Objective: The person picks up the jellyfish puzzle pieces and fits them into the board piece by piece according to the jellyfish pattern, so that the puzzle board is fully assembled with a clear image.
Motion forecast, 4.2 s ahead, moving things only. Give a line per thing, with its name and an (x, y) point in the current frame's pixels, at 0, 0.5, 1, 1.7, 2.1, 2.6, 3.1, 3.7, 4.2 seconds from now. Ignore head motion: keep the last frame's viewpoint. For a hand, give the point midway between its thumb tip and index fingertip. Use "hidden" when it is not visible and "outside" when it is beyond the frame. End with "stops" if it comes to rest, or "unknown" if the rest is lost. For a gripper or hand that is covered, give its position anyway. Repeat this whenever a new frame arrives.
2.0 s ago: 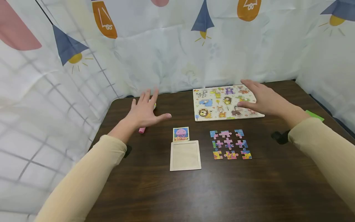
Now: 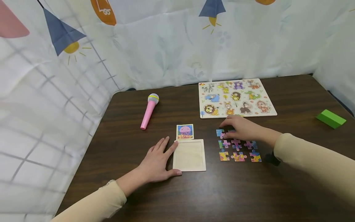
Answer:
blue corner puzzle piece with pink lower-right patch: (220, 133) (219, 132) (212, 133) (184, 147) (181, 148) stops
right hand: (217, 133) (215, 134) (208, 134) (180, 148) (178, 149) (178, 150) (182, 144) (228, 131) (230, 135)

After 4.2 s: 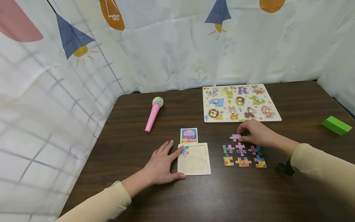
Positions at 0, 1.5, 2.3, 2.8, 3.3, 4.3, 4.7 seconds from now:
pink jellyfish-head puzzle piece: (236, 138) (190, 150) stops
right hand: (234, 139) (189, 151) (189, 151) (189, 151) (198, 143) (249, 138) (247, 139)

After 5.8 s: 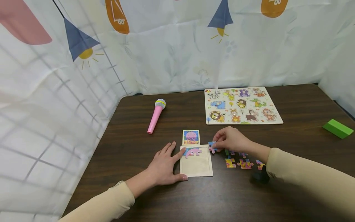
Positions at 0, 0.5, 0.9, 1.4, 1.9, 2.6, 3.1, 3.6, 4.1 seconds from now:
blue corner puzzle piece with pink lower-left patch: (212, 146) (205, 151) stops
right hand: (209, 147) (200, 151) (200, 152) (200, 153) (199, 152) (198, 153) (198, 154) (198, 153) (216, 142)

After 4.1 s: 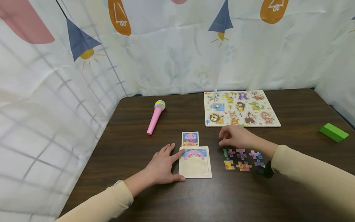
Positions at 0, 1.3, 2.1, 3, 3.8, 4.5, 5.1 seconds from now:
green and purple edge puzzle piece: (229, 152) (227, 151) (196, 161) (186, 161) stops
right hand: (216, 144) (223, 152) (192, 160) (182, 161) (183, 160) (195, 154) (236, 148)

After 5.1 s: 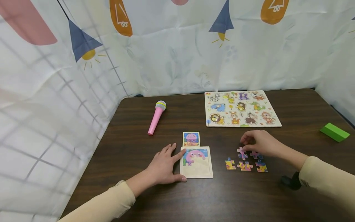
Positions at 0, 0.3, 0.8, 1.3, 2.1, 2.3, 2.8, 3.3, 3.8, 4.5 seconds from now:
pink and purple cross-shaped puzzle piece: (242, 152) (242, 152) (241, 150) (233, 146) (197, 160) stops
right hand: (237, 148) (236, 152) (235, 152) (227, 145) (194, 160) (192, 162) stops

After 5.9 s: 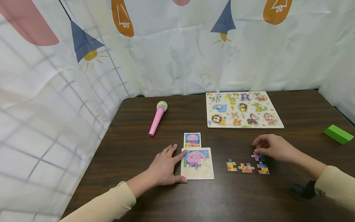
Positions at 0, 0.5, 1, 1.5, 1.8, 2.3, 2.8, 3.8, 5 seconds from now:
pink and blue edge puzzle piece: (258, 156) (258, 155) (257, 153) (229, 156) (217, 158) (205, 162) stops
right hand: (250, 151) (256, 156) (254, 154) (226, 154) (214, 157) (203, 161) stops

